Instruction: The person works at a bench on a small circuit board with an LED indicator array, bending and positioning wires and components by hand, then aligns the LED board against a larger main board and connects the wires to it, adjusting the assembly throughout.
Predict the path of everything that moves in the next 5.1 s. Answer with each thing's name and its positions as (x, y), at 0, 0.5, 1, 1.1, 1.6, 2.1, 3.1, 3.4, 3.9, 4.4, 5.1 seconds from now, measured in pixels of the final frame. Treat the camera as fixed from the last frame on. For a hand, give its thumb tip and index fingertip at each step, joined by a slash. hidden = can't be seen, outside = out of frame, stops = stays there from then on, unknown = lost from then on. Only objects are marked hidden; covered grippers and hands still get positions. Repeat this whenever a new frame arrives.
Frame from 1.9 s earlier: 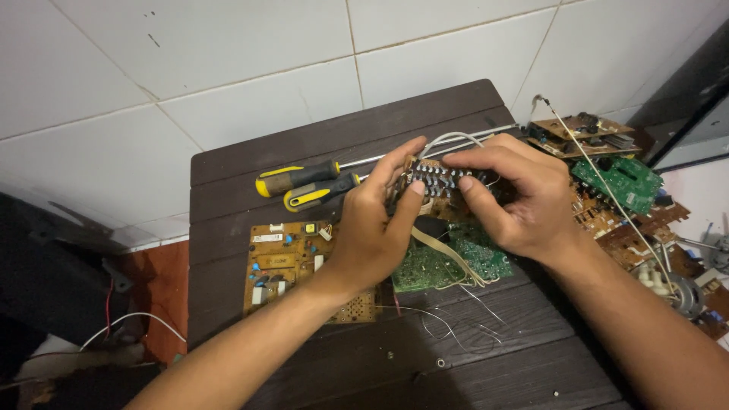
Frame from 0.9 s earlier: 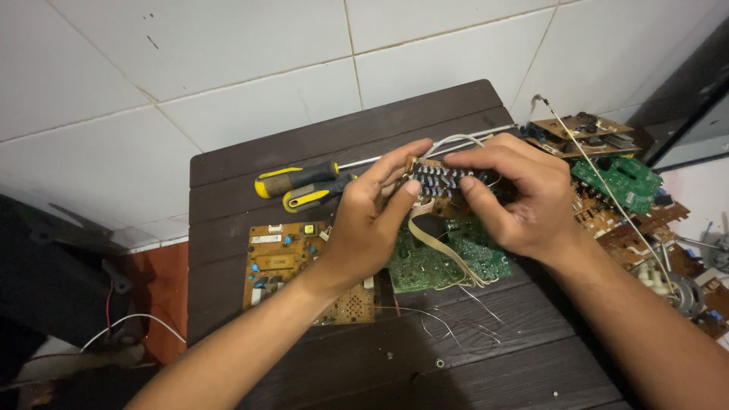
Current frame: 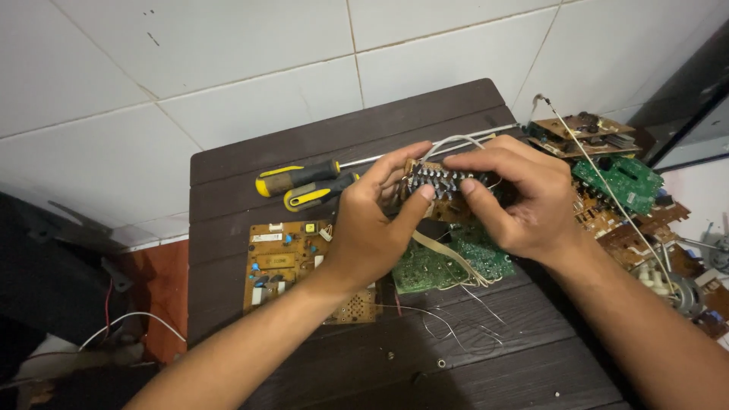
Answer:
left hand: (432, 192)/(432, 143) (426, 200)/(426, 142) (432, 193)/(430, 148) (427, 194)/(430, 148) (433, 192)/(428, 148) (433, 194)/(428, 144) (442, 197)/(429, 149) (430, 198)/(423, 140) (425, 200)/(422, 139) (428, 195)/(415, 135) (426, 200)/(425, 138)
right hand: (463, 175)/(450, 161) (462, 175)/(449, 163) (460, 176)/(449, 162) (461, 177)/(450, 163) (457, 179)/(446, 165) (457, 178)/(446, 166) (455, 185)/(440, 170) (454, 184)/(443, 169) (457, 181)/(443, 169) (457, 180)/(444, 168) (446, 186)/(446, 168)

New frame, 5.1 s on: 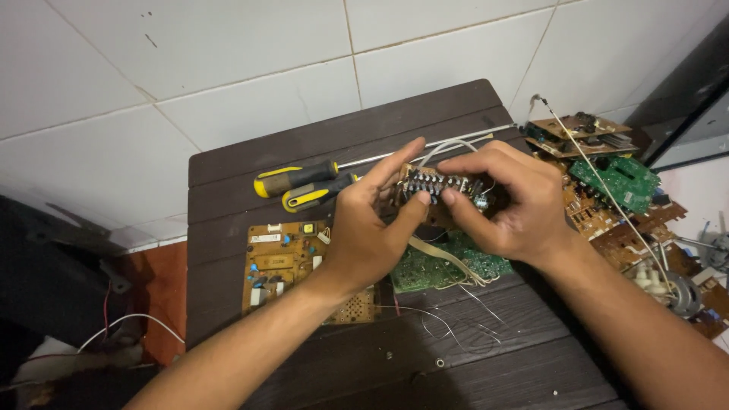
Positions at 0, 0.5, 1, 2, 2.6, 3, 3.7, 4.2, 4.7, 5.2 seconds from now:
left hand: (423, 201)/(422, 139) (421, 198)/(423, 145) (409, 193)/(417, 142) (408, 191)/(416, 141) (407, 190)/(418, 143) (407, 189)/(419, 142) (408, 191)/(419, 144) (408, 188)/(420, 144) (409, 187)/(420, 141) (414, 207)/(421, 140)
right hand: (443, 186)/(443, 169) (441, 186)/(443, 168) (451, 186)/(444, 169) (457, 187)/(445, 170) (455, 187)/(443, 170) (453, 185)/(442, 168) (448, 188)/(443, 172) (449, 187)/(442, 171) (443, 198)/(435, 167) (460, 204)/(442, 167)

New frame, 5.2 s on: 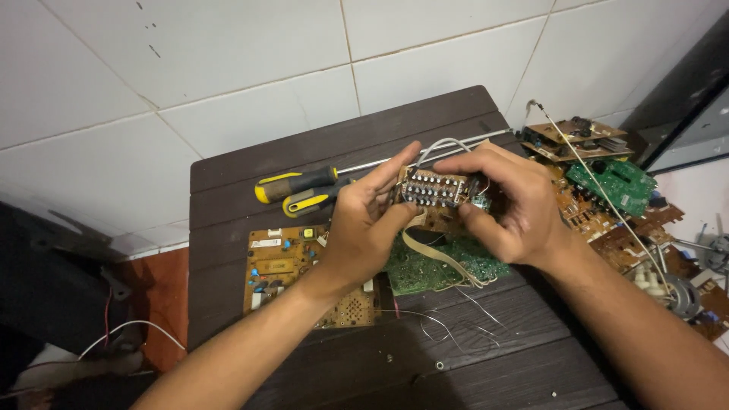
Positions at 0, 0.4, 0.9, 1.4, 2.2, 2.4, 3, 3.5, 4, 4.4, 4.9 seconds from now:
right hand: (457, 207)/(440, 171) (457, 204)/(436, 169) (449, 200)/(433, 170) (446, 198)/(432, 171) (446, 200)/(433, 171) (444, 199)/(434, 171) (461, 198)/(440, 174) stops

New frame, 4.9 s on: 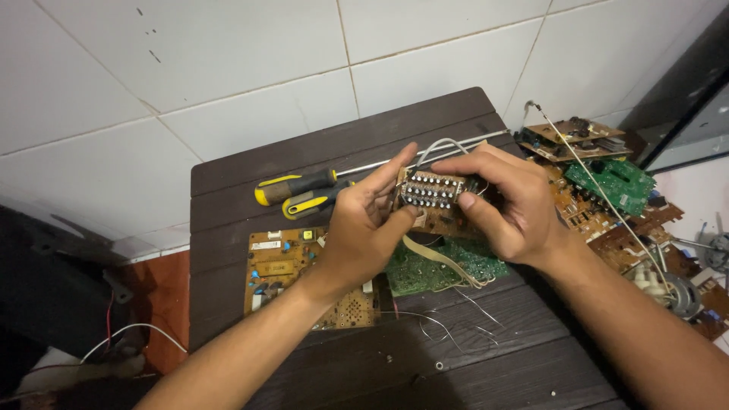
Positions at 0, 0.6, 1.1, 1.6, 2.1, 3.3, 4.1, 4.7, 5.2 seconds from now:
left hand: (410, 214)/(414, 146) (413, 208)/(413, 140) (414, 203)/(413, 135) (420, 205)/(415, 132) (413, 204)/(411, 138) stops

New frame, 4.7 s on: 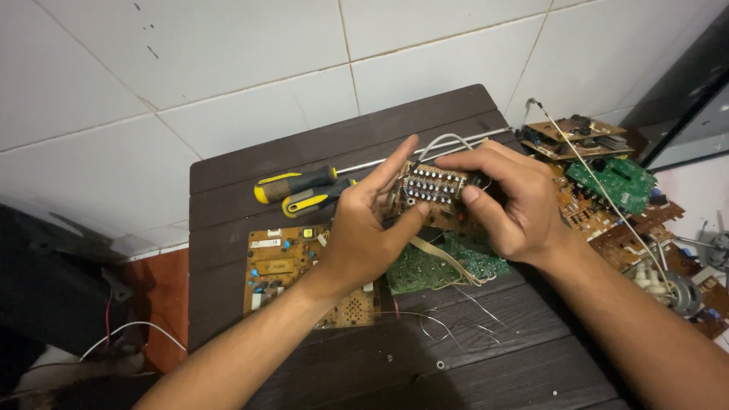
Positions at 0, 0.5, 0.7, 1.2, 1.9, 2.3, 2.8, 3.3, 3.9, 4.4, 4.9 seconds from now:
left hand: (425, 212)/(414, 135) (417, 203)/(414, 137) (420, 200)/(417, 136) (411, 194)/(412, 135) (407, 199)/(411, 138) (419, 199)/(415, 135) (420, 210)/(414, 136) (419, 204)/(414, 136) (423, 207)/(419, 138) (425, 207)/(414, 135) (417, 207)/(417, 138)
right hand: (464, 187)/(439, 164) (464, 187)/(440, 165) (463, 187)/(440, 164) (464, 187)/(441, 165) (462, 189)/(439, 166) (463, 188)/(440, 166) (464, 189)/(439, 166) (465, 190)/(438, 165) (461, 191)/(437, 166) (458, 194)/(434, 167) (443, 198)/(435, 167)

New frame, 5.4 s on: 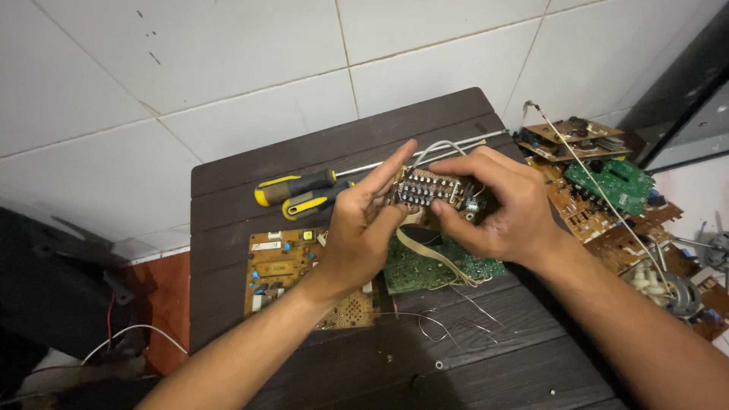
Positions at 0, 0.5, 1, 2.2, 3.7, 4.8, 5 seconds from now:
small brown LED circuit board: (432, 198) (430, 198) (430, 198) (429, 198) (441, 209) stops
left hand: (400, 209)/(412, 145) (422, 214)/(410, 140) (418, 209)/(413, 142) (404, 211)/(416, 141) (412, 217)/(426, 158) (406, 206)/(425, 157) (405, 207)/(424, 154)
right hand: (432, 199)/(433, 171) (439, 200)/(432, 173) (439, 201)/(431, 172) (455, 194)/(435, 165) (470, 191)/(456, 174) (469, 192)/(455, 177) (470, 195)/(453, 180)

